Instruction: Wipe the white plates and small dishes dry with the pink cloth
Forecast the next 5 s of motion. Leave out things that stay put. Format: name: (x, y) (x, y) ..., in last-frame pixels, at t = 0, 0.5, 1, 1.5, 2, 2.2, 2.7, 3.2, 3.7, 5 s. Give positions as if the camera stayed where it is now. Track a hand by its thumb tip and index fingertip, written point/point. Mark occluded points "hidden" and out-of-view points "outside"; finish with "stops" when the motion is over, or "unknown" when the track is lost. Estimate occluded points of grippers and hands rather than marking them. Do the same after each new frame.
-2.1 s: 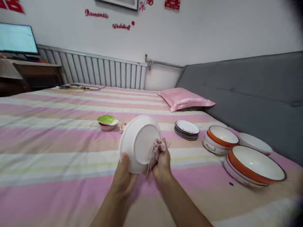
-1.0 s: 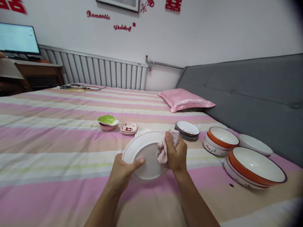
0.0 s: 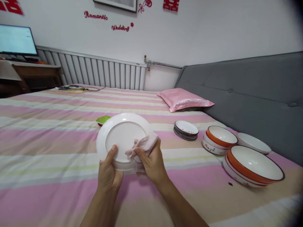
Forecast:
large white plate: (125, 142) (125, 138) (131, 152) (135, 175) (137, 185) (138, 186) (138, 177) (134, 142) (139, 144) (143, 195)
pink cloth: (142, 150) (143, 152) (153, 153) (155, 166) (153, 172) (154, 173) (160, 162) (154, 149) (162, 149) (156, 174)
left hand: (118, 145)/(115, 138) (120, 145)/(116, 137) (126, 153)/(125, 141) (131, 170)/(136, 156) (136, 180)/(137, 167) (136, 179)/(131, 166) (115, 168)/(132, 158) (138, 149)/(125, 138) (140, 154)/(133, 140) (138, 195)/(144, 173)
right hand: (137, 148)/(147, 139) (134, 151)/(142, 138) (144, 157)/(146, 151) (150, 174)/(146, 150) (150, 187)/(145, 160) (150, 187)/(145, 162) (154, 173)/(150, 153) (150, 140)/(151, 136) (155, 145)/(157, 139) (149, 186)/(145, 162)

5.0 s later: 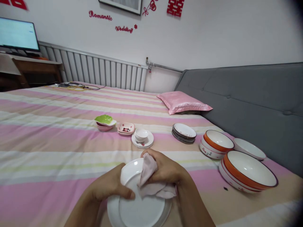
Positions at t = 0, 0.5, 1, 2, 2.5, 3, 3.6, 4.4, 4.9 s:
large white plate: (139, 197) (135, 179) (136, 149) (145, 178) (148, 177) (148, 173) (132, 154) (134, 151) (141, 167)
pink cloth: (152, 176) (159, 161) (156, 150) (152, 158) (158, 156) (152, 155) (144, 146) (134, 148) (150, 146)
left hand: (133, 197)/(140, 174) (114, 156)/(134, 158) (135, 153)/(127, 140) (143, 179)/(142, 171) (148, 176)/(148, 162) (143, 170)/(141, 160) (113, 144)/(125, 140) (116, 149)/(126, 144) (135, 155)/(142, 173)
right hand: (145, 188)/(143, 163) (149, 161)/(150, 146) (153, 140)/(157, 136) (141, 164)/(148, 151) (128, 161)/(126, 152) (126, 168)/(122, 156) (141, 147)/(144, 132) (118, 169)/(113, 153) (140, 155)/(139, 138)

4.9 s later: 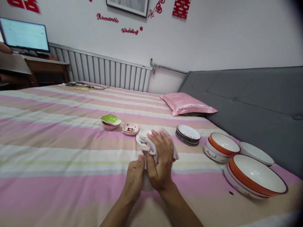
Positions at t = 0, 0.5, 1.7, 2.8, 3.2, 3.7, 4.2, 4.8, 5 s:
large white plate: (150, 165) (145, 157) (147, 158) (134, 150) (122, 144) (138, 148) (150, 176) (150, 178) (150, 180)
pink cloth: (159, 145) (160, 144) (151, 149) (143, 152) (139, 153) (180, 144) (170, 148) (154, 165) (147, 165)
left hand: (144, 153)/(150, 171) (126, 146)/(137, 144) (137, 153)/(144, 168) (111, 145)/(121, 137) (101, 140)/(112, 134) (136, 161)/(133, 162) (150, 215)/(156, 177) (134, 162)/(132, 168) unknown
right hand: (149, 154)/(148, 137) (161, 140)/(161, 129) (140, 159)/(138, 141) unknown

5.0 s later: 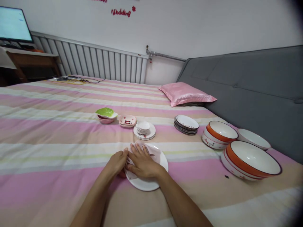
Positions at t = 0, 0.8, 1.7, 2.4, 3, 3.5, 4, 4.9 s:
large white plate: (146, 170) (146, 178) outside outside (128, 217) (124, 226) outside (127, 142)
pink cloth: (143, 156) (163, 177) outside (143, 198) (117, 226) outside (143, 208) (143, 146)
right hand: (127, 166)/(126, 149) (149, 180)/(151, 163) outside/(140, 222) (115, 209)/(125, 180) outside outside (135, 209)/(144, 181) (142, 138)/(142, 137)

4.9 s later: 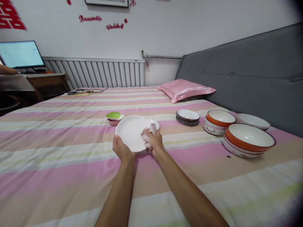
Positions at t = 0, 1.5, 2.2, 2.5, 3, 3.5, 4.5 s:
large white plate: (136, 133) (135, 136) (145, 133) (146, 136) (146, 136) (147, 137) (141, 136)
pink cloth: (149, 136) (152, 135) (162, 127) (158, 127) (153, 129) (154, 133) (156, 140)
left hand: (119, 135)/(122, 132) (119, 136)/(117, 137) (134, 141)/(132, 145) (134, 136)/(132, 135) (133, 134)/(133, 131) (134, 135)/(134, 133) (126, 135)/(124, 134)
right hand: (147, 129)/(148, 129) (148, 136)/(148, 131) (156, 129)/(156, 124) (153, 131)/(155, 121) (155, 129)/(152, 118) (154, 129)/(152, 124) (155, 130)/(153, 131)

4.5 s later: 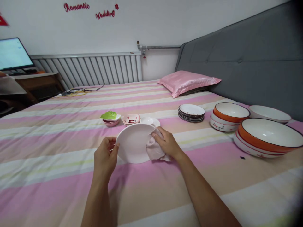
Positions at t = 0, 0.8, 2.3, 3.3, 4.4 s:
large white plate: (137, 143) (139, 151) (141, 163) (139, 146) (130, 138)
pink cloth: (156, 147) (155, 150) (157, 150) (155, 141) (143, 148)
left hand: (120, 143)/(117, 141) (124, 145)/(121, 145) (129, 145)/(131, 152) (122, 142)/(127, 141) (114, 143)/(121, 134)
right hand: (155, 134)/(152, 135) (153, 135)/(151, 136) (156, 130)/(156, 132) (153, 131)/(153, 128) (145, 139)/(147, 135)

